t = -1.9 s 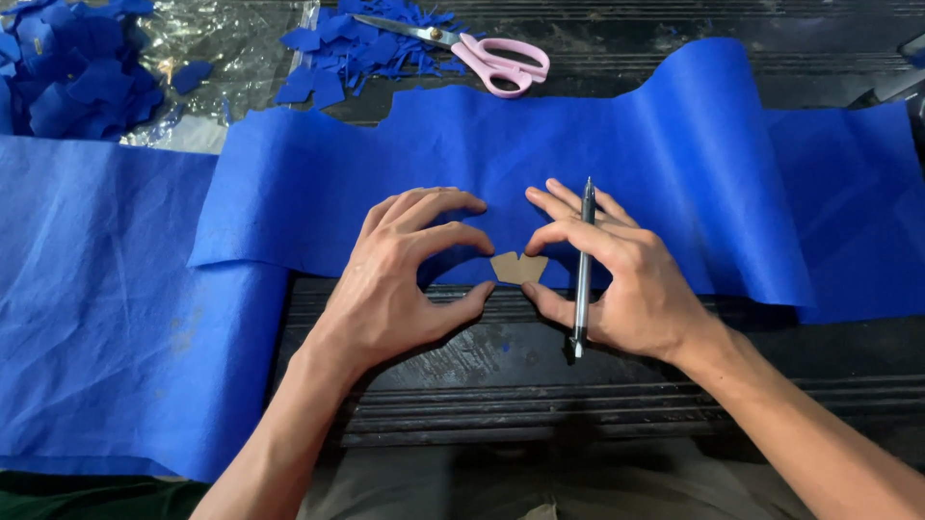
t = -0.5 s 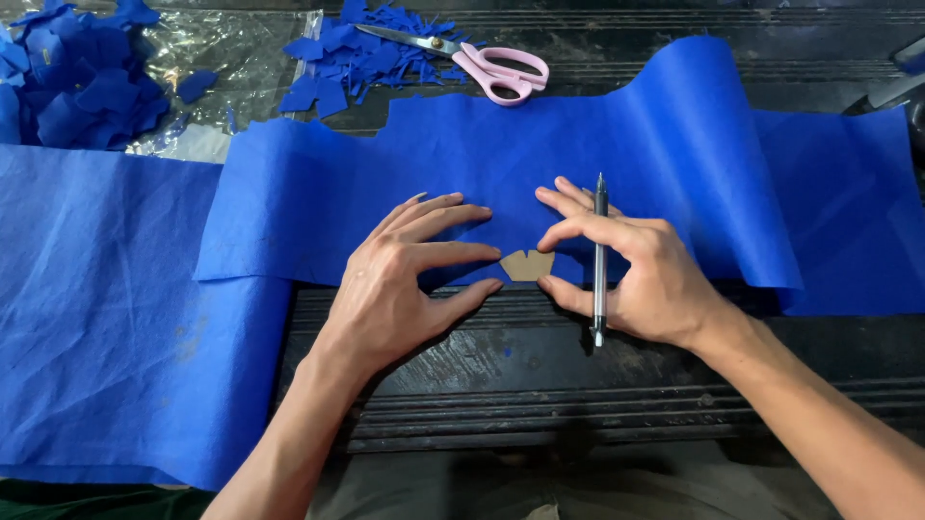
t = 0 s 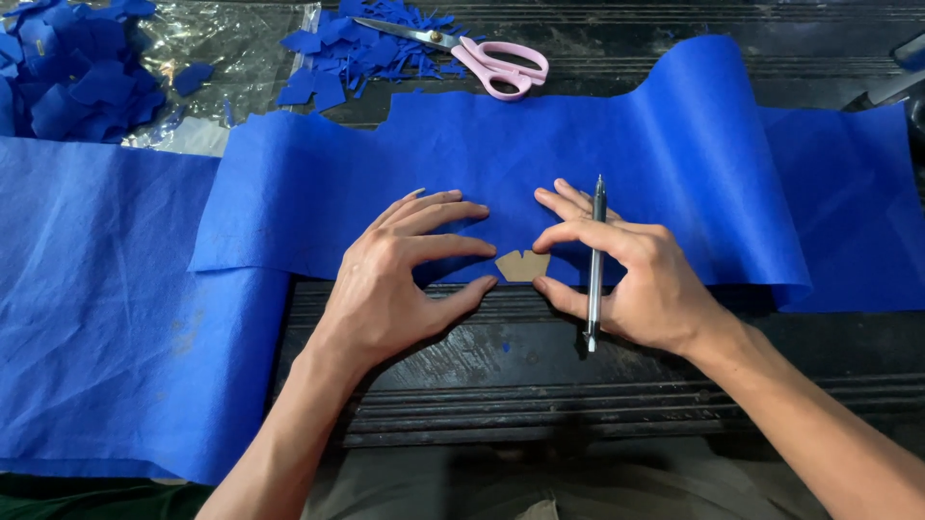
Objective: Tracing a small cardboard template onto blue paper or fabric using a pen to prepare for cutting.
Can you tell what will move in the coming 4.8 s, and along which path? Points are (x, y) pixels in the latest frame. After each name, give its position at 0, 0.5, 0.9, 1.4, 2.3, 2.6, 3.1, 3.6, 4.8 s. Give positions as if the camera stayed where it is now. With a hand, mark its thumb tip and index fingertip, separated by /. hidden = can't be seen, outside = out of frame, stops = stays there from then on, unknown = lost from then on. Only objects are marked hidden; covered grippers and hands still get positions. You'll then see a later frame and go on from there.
left hand: (492, 280)/(498, 256) (497, 284)/(491, 233) (498, 286)/(482, 246) (496, 283)/(487, 249) (495, 282)/(497, 264) (493, 282)/(496, 264) (496, 284)/(487, 244) (496, 283)/(489, 249) (499, 277)/(491, 257)

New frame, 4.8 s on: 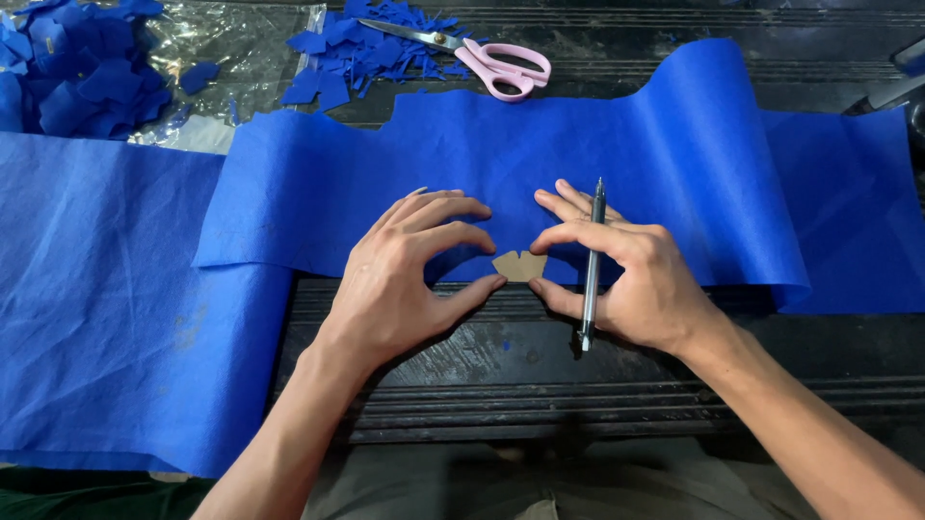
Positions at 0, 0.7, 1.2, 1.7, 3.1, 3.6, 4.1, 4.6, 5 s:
black and clear ballpoint pen: (593, 264) (595, 264) (666, 241) (662, 190) (642, 255) (643, 242) (633, 225) (635, 226) (634, 235)
left hand: (501, 274)/(493, 255) (529, 261)/(525, 254) (520, 272)/(512, 264) (516, 266)/(510, 264) (518, 265)/(524, 251) (521, 267)/(523, 242) stops
right hand: (535, 290)/(536, 251) (536, 287)/(539, 253) (621, 212)/(594, 175) (581, 212)/(573, 204) (544, 271)/(561, 268) (546, 254)/(563, 252) (554, 267)/(563, 250) (551, 261)/(564, 249) (544, 263)/(560, 254)

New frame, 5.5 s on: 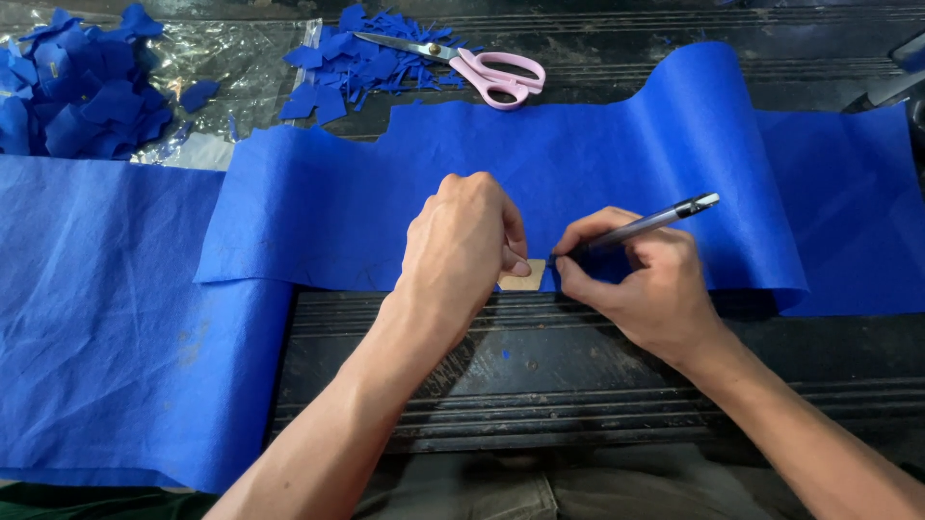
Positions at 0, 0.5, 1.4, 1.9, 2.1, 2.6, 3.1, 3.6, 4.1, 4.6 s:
black and clear ballpoint pen: (633, 230) (633, 231) (626, 241) (625, 240) (633, 236) (624, 249) (624, 243) (625, 238) (628, 229) (670, 246)
right hand: (546, 255)/(560, 249) (546, 251)/(558, 248) (538, 267)/(554, 264) (539, 278)/(555, 271) (548, 271)/(559, 264) (536, 282)/(551, 278) (538, 282)/(551, 273) (539, 277)/(555, 268) (542, 262)/(556, 256) (580, 220)/(584, 215)

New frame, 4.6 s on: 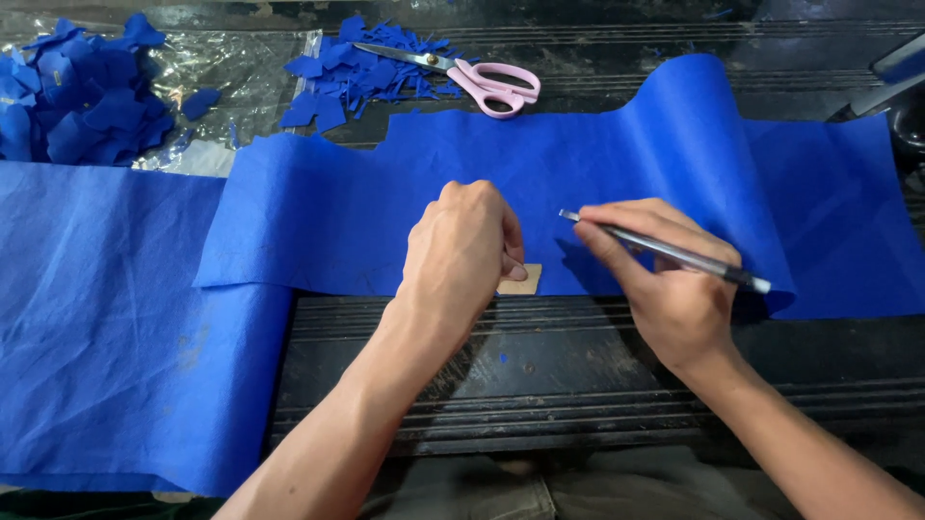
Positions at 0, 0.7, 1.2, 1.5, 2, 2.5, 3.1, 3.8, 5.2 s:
black and clear ballpoint pen: (665, 250) (586, 279) (587, 277) (631, 235) (625, 210) (616, 196) (587, 205) (581, 214) (562, 199)
left hand: (517, 282)/(515, 261) (523, 275)/(517, 290) (520, 288)/(518, 296) (536, 281)/(502, 306) (523, 273)/(506, 301) (533, 277)/(508, 297) (531, 283)/(512, 294) stops
right hand: (577, 224)/(582, 219) (531, 279)/(537, 260) (531, 280)/(534, 257) (572, 226)/(552, 182) (562, 223)/(556, 213) (553, 230)/(551, 203) (530, 245)/(531, 241) (526, 252)/(524, 252) (516, 249)/(513, 244)

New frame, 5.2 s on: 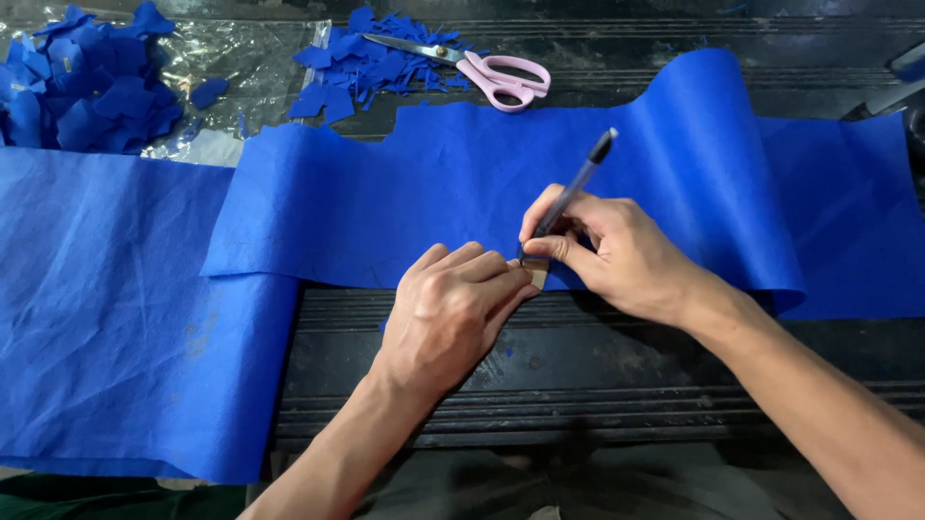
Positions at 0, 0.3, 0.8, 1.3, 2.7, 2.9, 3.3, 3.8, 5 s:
black and clear ballpoint pen: (569, 194) (580, 192) (618, 179) (600, 188) (561, 188) (564, 189) (558, 187) (561, 184) (566, 186)
right hand: (522, 244)/(520, 238) (525, 235)/(522, 227) (555, 207)/(552, 204) (544, 223)/(542, 217) (517, 239)/(519, 230) (517, 239)/(518, 230) (518, 242)/(520, 233) (520, 237)/(520, 230) (523, 237)/(522, 229)

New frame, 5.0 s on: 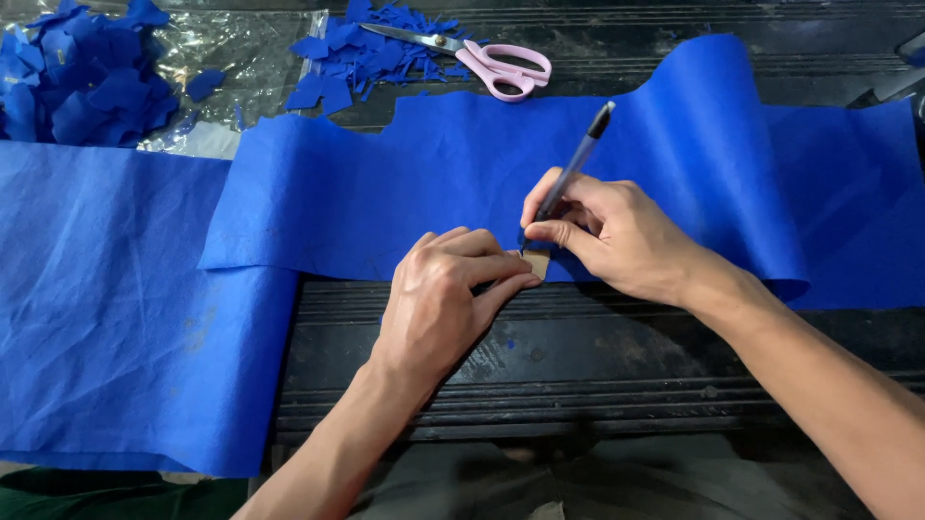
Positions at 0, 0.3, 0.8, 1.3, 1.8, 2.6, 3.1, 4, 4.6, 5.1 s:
black and clear ballpoint pen: (568, 175) (591, 175) (599, 173) (597, 175) (605, 174) (585, 174) (585, 175) (631, 237) (597, 249) (585, 250)
left hand: (537, 278)/(533, 275) (539, 279)/(532, 276) (539, 276)/(531, 275) (538, 277)/(533, 275) (536, 278)/(531, 273) (537, 275)/(528, 272) (534, 273)/(530, 273) (536, 275)/(530, 273) (533, 269)/(526, 254) (531, 275)/(504, 276)
right hand: (525, 227)/(524, 219) (547, 227)/(547, 218) (556, 225)/(553, 217) (553, 226)/(550, 218) (562, 225)/(558, 216) (544, 227)/(544, 218) (543, 225)/(543, 215) (569, 220)/(554, 213) (532, 256)/(529, 234) (534, 229)/(525, 215)

